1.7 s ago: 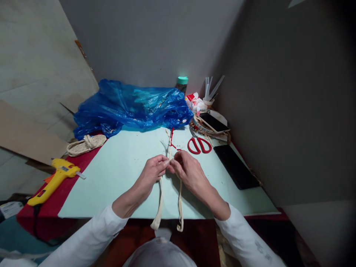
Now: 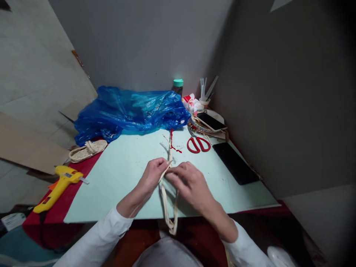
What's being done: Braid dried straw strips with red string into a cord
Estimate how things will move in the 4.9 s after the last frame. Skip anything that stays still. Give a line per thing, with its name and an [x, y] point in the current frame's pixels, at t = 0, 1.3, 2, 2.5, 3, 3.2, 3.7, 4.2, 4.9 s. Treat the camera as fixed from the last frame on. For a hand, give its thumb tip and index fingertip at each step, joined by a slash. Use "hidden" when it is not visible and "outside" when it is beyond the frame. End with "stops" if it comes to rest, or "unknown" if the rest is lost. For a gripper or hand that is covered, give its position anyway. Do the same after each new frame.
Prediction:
left hand: [172, 162]/[168, 170] [168, 169]/[168, 174] [175, 163]/[176, 166] [171, 166]/[173, 173] [172, 166]/[174, 170] [172, 165]/[174, 168] [173, 167]/[176, 167] [170, 170]/[173, 174] [175, 172]/[176, 178]
right hand: [169, 173]/[170, 173] [171, 162]/[174, 175] [175, 160]/[175, 158] [173, 165]/[170, 161] [176, 177]/[172, 175] [172, 178]/[168, 173] [170, 164]/[170, 172] [173, 166]/[174, 176] [175, 165]/[172, 171]

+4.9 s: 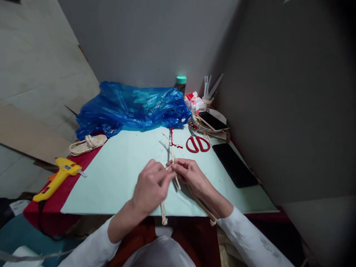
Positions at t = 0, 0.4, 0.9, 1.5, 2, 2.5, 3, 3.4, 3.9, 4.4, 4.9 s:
short straw strip: hidden hidden hidden hidden [218, 132] [217, 138] [194, 152] [237, 132] [233, 140] stops
left hand: [171, 171]/[172, 176] [174, 164]/[172, 167] [174, 164]/[168, 171] [175, 162]/[167, 170] [175, 160]/[168, 168] [173, 162]/[167, 168] [171, 161]/[167, 166] [170, 161]/[167, 167] [170, 162]/[169, 167] [173, 164]/[172, 168] [172, 166]/[174, 167]
right hand: [171, 164]/[168, 169] [171, 165]/[171, 172] [173, 170]/[170, 165] [233, 140]/[226, 141] [237, 133]/[231, 135] [240, 149]/[233, 146] [211, 162]/[209, 162] [238, 148]/[238, 137] [170, 165]/[172, 175] [176, 165]/[178, 175] [176, 178]/[169, 178]

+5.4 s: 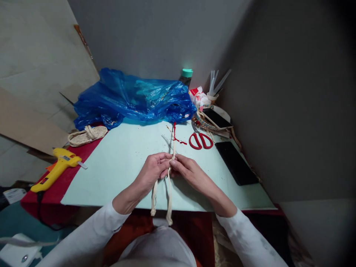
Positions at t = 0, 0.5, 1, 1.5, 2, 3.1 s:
left hand: [174, 161]/[175, 160] [171, 165]/[171, 169] [176, 176]/[180, 177] [184, 162]/[182, 166] [177, 165]/[174, 167] [177, 164]/[172, 168]
right hand: [174, 160]/[170, 163] [176, 161]/[176, 177] [179, 160]/[171, 163] [181, 164]/[179, 173] [178, 166]/[177, 168] [179, 168]/[175, 160]

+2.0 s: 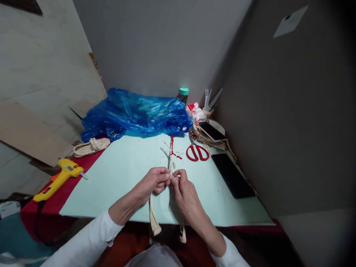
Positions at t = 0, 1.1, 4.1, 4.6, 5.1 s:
right hand: [174, 177]/[173, 179] [175, 179]/[171, 171] [168, 112]/[168, 113] [169, 113]/[168, 114] [171, 118]/[172, 113]

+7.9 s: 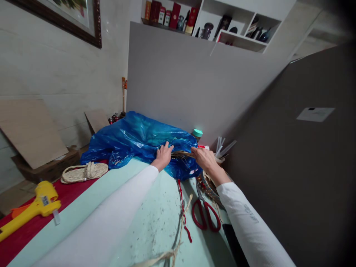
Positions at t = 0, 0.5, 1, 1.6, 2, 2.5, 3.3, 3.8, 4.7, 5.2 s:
wide dried corn husk: [182, 154] [221, 146] [196, 170] [193, 170] [200, 196] [202, 199] [220, 223] [229, 234] [222, 230] [242, 215]
left hand: [169, 154]/[174, 147] [168, 151]/[173, 147] [180, 160]/[180, 151] [192, 160]/[191, 156] [211, 192]/[206, 176] [210, 179]/[206, 175] [224, 189]/[219, 188] [235, 200]/[231, 202] [227, 204]/[228, 211] [204, 164]/[202, 167]
right hand: [196, 154]/[194, 155] [235, 155]/[235, 157] [211, 182]/[210, 187] [204, 188]/[203, 192] [210, 186]/[206, 184] [213, 190]/[211, 172] [236, 191]/[230, 190] [240, 198]/[234, 196] [225, 202]/[227, 208] [316, 255]/[294, 258]

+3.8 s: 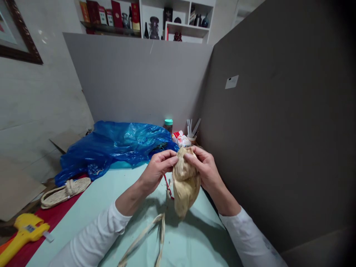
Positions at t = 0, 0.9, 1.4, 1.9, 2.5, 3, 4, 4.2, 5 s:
wide dried corn husk: [185, 182] [182, 182] [181, 164] [252, 198] [196, 169] stops
long straw strip: hidden hidden [160, 152] [144, 164] [155, 172] [167, 178] [214, 207] [238, 203] [176, 219]
left hand: [180, 157]/[182, 161] [178, 162]/[180, 167] [158, 142]/[158, 145] [136, 136]/[133, 135] [155, 140]/[153, 145] [154, 145]/[153, 150] [167, 187]/[170, 187] [168, 206]/[164, 211] [173, 220]/[169, 219]
right hand: [185, 155]/[184, 157] [178, 162]/[181, 166] [193, 160]/[186, 167] [261, 146]/[261, 153] [162, 177]/[165, 168] [176, 187]/[171, 192] [257, 191]/[254, 205] [260, 186]/[258, 200] [169, 227]/[173, 232]

